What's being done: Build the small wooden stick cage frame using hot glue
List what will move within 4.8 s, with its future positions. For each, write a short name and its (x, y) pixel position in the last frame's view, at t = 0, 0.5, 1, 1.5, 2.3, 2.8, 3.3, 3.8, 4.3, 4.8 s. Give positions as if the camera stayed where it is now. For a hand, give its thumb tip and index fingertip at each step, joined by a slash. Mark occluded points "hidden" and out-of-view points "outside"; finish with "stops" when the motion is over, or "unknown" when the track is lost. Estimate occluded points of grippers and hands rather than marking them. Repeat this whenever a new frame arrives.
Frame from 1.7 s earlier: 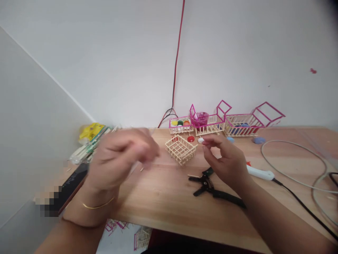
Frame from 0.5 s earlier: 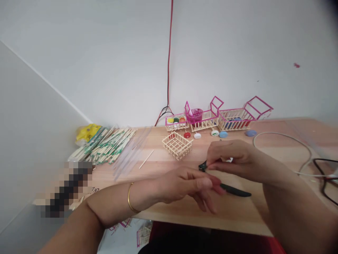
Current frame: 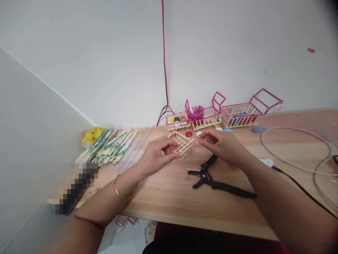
small wooden stick cage frame: (181, 145) (179, 145) (180, 146) (177, 147) (178, 147) (176, 148) stops
left hand: (179, 154)/(177, 147) (177, 157)/(177, 145) (170, 153)/(173, 142) (167, 154)/(166, 150) (166, 152)/(169, 150) (175, 170)/(173, 138) (152, 140)/(155, 152) (168, 164)/(168, 155) (169, 159)/(171, 155) (168, 156)/(169, 154)
right hand: (200, 141)/(200, 139) (194, 146)/(190, 137) (193, 151)/(192, 149) (190, 155)/(190, 154) (190, 155)/(189, 154) (193, 165)/(196, 168) (185, 172)/(187, 174) (190, 150)/(186, 144) (189, 151)/(181, 148) (189, 150)/(181, 149)

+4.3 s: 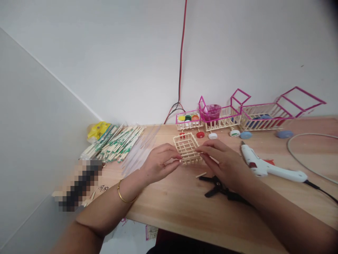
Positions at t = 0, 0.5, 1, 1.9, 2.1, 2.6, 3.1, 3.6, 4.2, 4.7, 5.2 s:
left hand: (181, 162)/(183, 158) (180, 159)/(181, 157) (180, 158)/(181, 157) (179, 158)/(180, 156) (180, 159)/(182, 155) (181, 159)/(183, 153) (180, 158)/(182, 155) (180, 159)/(183, 155) (178, 158)/(178, 150) stops
right hand: (204, 154)/(195, 151) (204, 154)/(195, 152) (204, 153)/(193, 152) (205, 154)/(194, 152) (204, 153)/(194, 152) (204, 153)/(196, 148) (204, 154)/(197, 150) (204, 154)/(198, 149) (199, 158)/(193, 152) (179, 158)/(173, 156) (179, 157)/(174, 155)

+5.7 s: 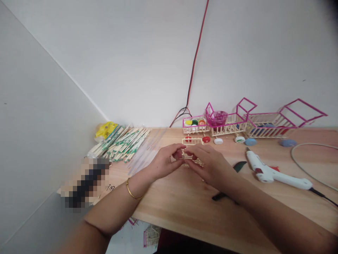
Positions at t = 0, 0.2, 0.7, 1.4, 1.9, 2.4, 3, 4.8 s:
short wooden stick: (209, 178) (209, 178) (209, 178) (209, 178) (208, 179) (219, 165) (235, 196) (204, 143)
left hand: (185, 161)/(187, 148) (184, 160)/(186, 145) (179, 164)/(184, 152) (178, 148)/(164, 157) (176, 148)/(165, 151) (167, 137)/(165, 134) (227, 196)/(241, 198) (207, 146)/(209, 145)
right hand: (188, 159)/(183, 156) (186, 158)/(182, 157) (186, 157)/(184, 158) (219, 160)/(217, 164) (215, 176)/(216, 183) (226, 170)/(226, 171) (251, 180)/(243, 177) unknown

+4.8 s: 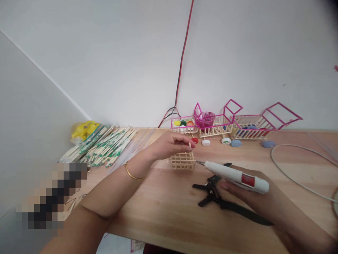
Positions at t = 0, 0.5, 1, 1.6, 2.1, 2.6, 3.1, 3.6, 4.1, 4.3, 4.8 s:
white hot glue gun: hidden hidden (234, 174) (236, 176) (257, 191) stops
short wooden stick: (191, 147) (192, 148) (192, 150) (187, 140) (195, 152) (196, 161) stops
left hand: (193, 150)/(195, 149) (193, 150)/(196, 150) (194, 152)/(197, 150) (186, 145)/(195, 123) (191, 150)/(202, 131) (177, 140)/(186, 136) (161, 145)/(166, 147) (159, 160)/(162, 159) (164, 162)/(166, 162) stops

